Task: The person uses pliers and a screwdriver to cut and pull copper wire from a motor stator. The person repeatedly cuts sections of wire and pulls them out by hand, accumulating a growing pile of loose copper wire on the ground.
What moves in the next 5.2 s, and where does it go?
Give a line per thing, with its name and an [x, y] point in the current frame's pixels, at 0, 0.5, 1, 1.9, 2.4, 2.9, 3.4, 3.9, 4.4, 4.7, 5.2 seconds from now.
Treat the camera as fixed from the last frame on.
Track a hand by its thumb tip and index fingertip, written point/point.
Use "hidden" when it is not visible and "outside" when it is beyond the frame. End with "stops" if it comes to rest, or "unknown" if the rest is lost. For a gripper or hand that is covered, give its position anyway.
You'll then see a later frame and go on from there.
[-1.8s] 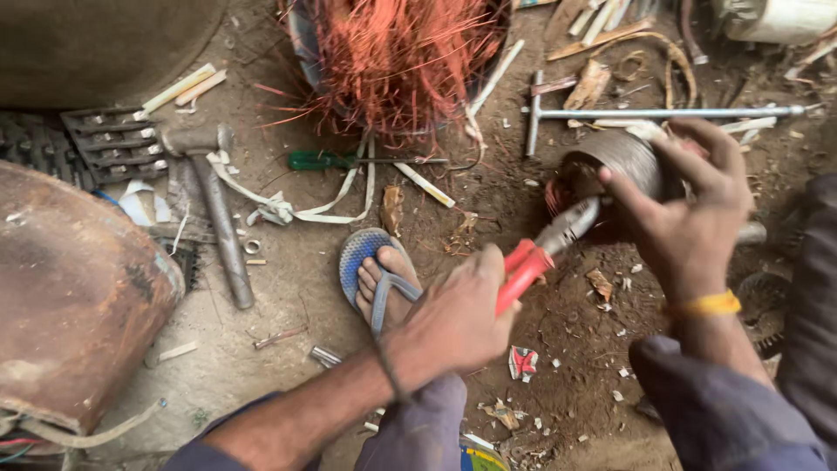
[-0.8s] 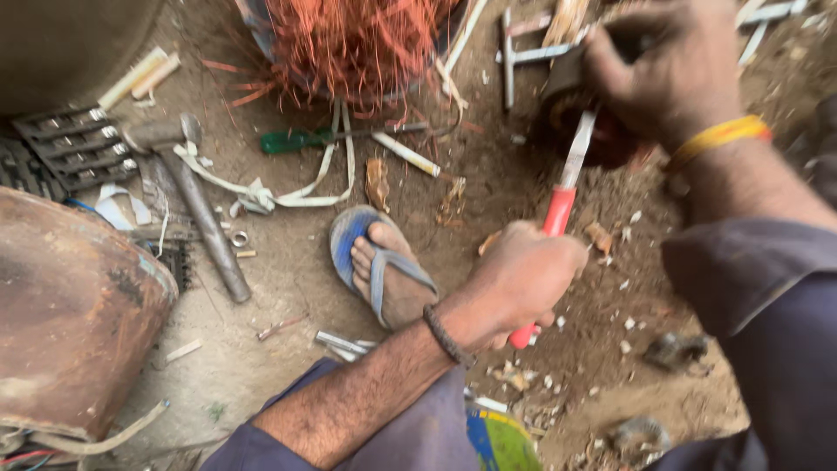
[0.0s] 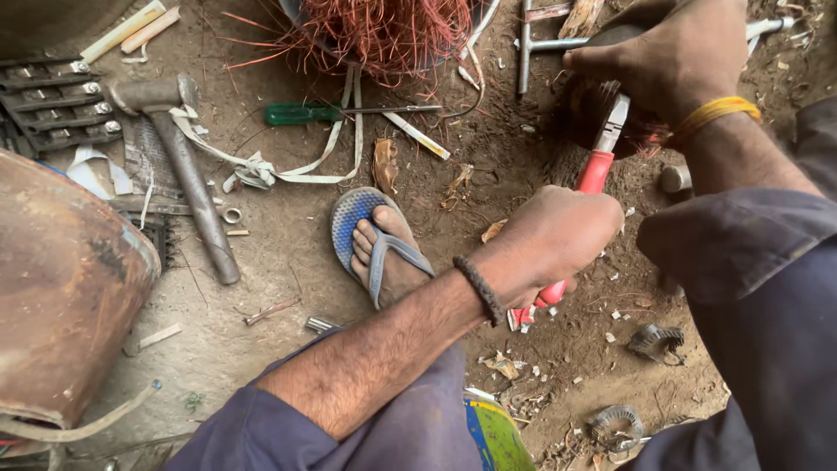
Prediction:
red-handled pliers: [598, 162] [592, 198] [487, 158] [485, 150] [485, 150] [478, 154] [501, 149] [551, 172] [575, 135] [588, 124] [601, 138]
motor stator with copper windings: [615, 94] [622, 77] [610, 93] [625, 69] [614, 86] [612, 101] [615, 100] [614, 97] [618, 93] [620, 90] [624, 86]
left hand: [613, 217]/[598, 249] [594, 258]/[573, 280] [482, 200]/[460, 165] [647, 63]/[669, 112] [657, 86]/[651, 143] [468, 198]/[450, 151] [480, 207]/[497, 196] [508, 239]/[523, 201] [571, 207]/[541, 204] [599, 193]/[566, 206] [601, 220]/[574, 223]
right hand: [561, 47]/[623, 7] [568, 31]/[617, 4] [576, 35]/[615, 29] [593, 37]/[642, 31] [590, 38]/[622, 26] [595, 32]/[630, 28] [597, 36]/[624, 33] [600, 22]/[627, 30] unknown

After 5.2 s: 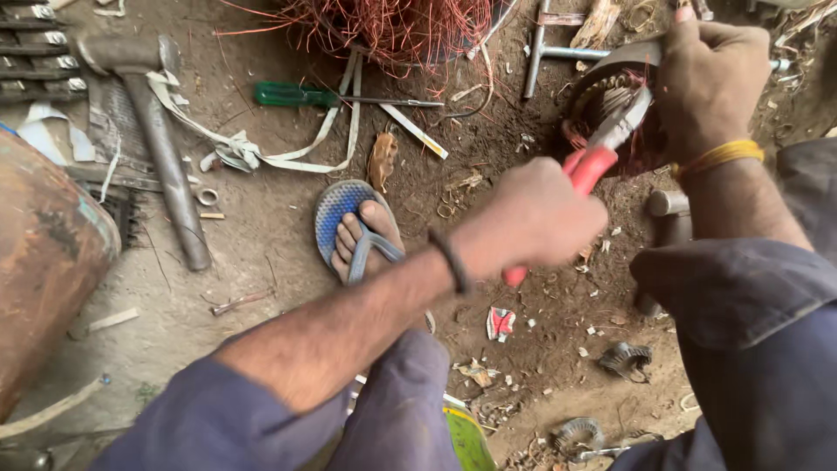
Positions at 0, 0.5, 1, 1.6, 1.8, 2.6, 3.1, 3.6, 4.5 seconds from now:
red-handled pliers: [595, 157] [601, 153] [504, 280] [432, 262] [414, 256] [381, 194] stops
motor stator with copper windings: [617, 107] [612, 111] [608, 118] [557, 114] [556, 115] [557, 112] [557, 94] [557, 116] [533, 137]
bunch of copper wire strands: hidden hidden [586, 188] [507, 179] [509, 188] [528, 191] [548, 193] [499, 195] hidden
left hand: [586, 239]/[558, 238] [616, 217]/[576, 232] [483, 307]/[483, 283] [393, 296]/[408, 253] [373, 303]/[390, 280] [516, 240]/[513, 209] [581, 137]/[632, 206] [524, 216]/[512, 199] [599, 196]/[592, 220]
right hand: outside/[671, 28] outside/[678, 11] [713, 7]/[662, 64] [627, 5]/[597, 60] [623, 5]/[592, 69] [587, 12]/[599, 54] [583, 8]/[592, 57] [545, 54]/[594, 61] [494, 111]/[513, 73]

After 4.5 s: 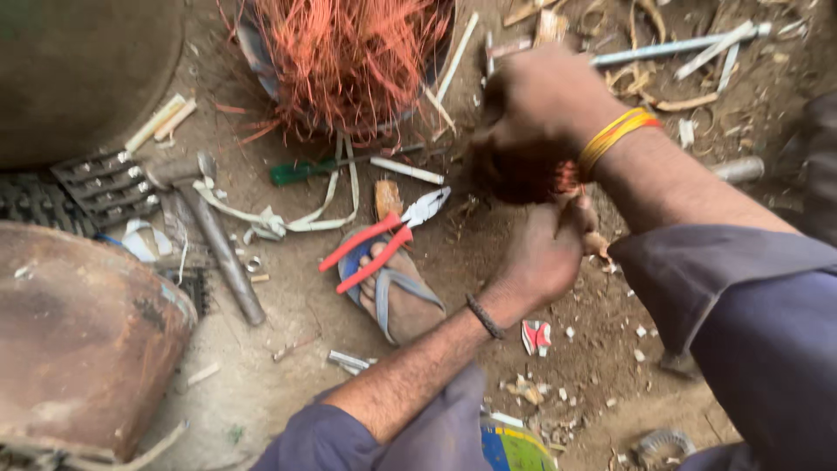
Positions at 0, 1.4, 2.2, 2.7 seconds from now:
motor stator with copper windings: [521, 150] [470, 156] [497, 155] [531, 166]
left hand: [589, 195]/[594, 218] [509, 206]/[512, 219] [427, 284]/[386, 223] [403, 253]/[373, 224]
right hand: [475, 136]/[489, 98] [432, 144]/[455, 117] [478, 162]/[472, 105] [522, 183]/[549, 111]

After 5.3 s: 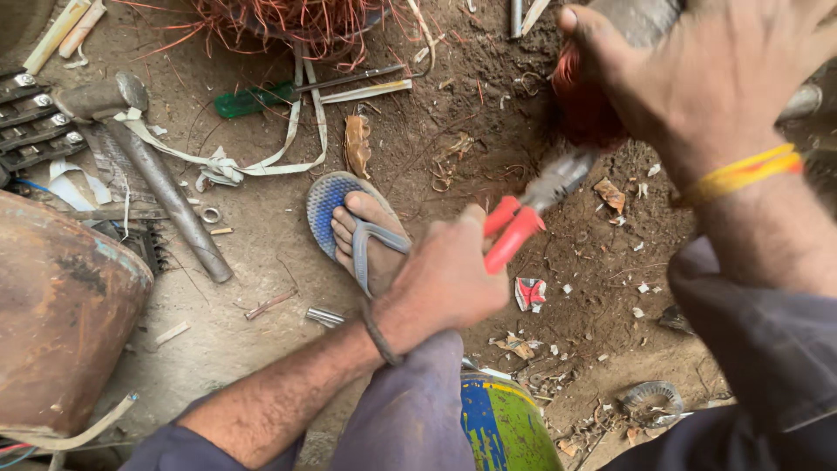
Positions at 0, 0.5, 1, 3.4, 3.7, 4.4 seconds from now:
red-handled pliers: [523, 213] [444, 303] [227, 54] [395, 208] stops
loose copper wire strands: hidden hidden [608, 144] hidden [307, 35] outside
left hand: [493, 270]/[477, 239] [435, 353]/[431, 304] [275, 195]/[244, 140] [595, 189]/[570, 222] [377, 166]/[349, 107] outside

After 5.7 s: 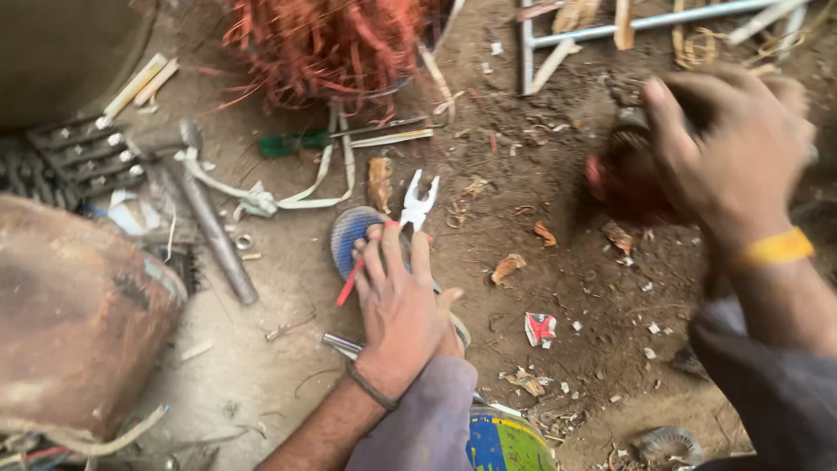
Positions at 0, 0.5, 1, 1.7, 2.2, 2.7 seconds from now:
red-handled pliers: [403, 235] [412, 237] [536, 215] [555, 205] [541, 216] [468, 261]
motor stator with copper windings: [641, 167] [620, 92] [613, 102] [602, 109] [603, 105] [604, 101]
left hand: [459, 281]/[425, 225] [427, 267]/[403, 243] [510, 294]/[483, 294] [532, 280]/[483, 300] [556, 293]/[532, 295] [436, 337]/[425, 308]
right hand: [657, 92]/[667, 72] [672, 47]/[664, 43] [682, 56]/[676, 74] [665, 67]/[671, 76] unknown

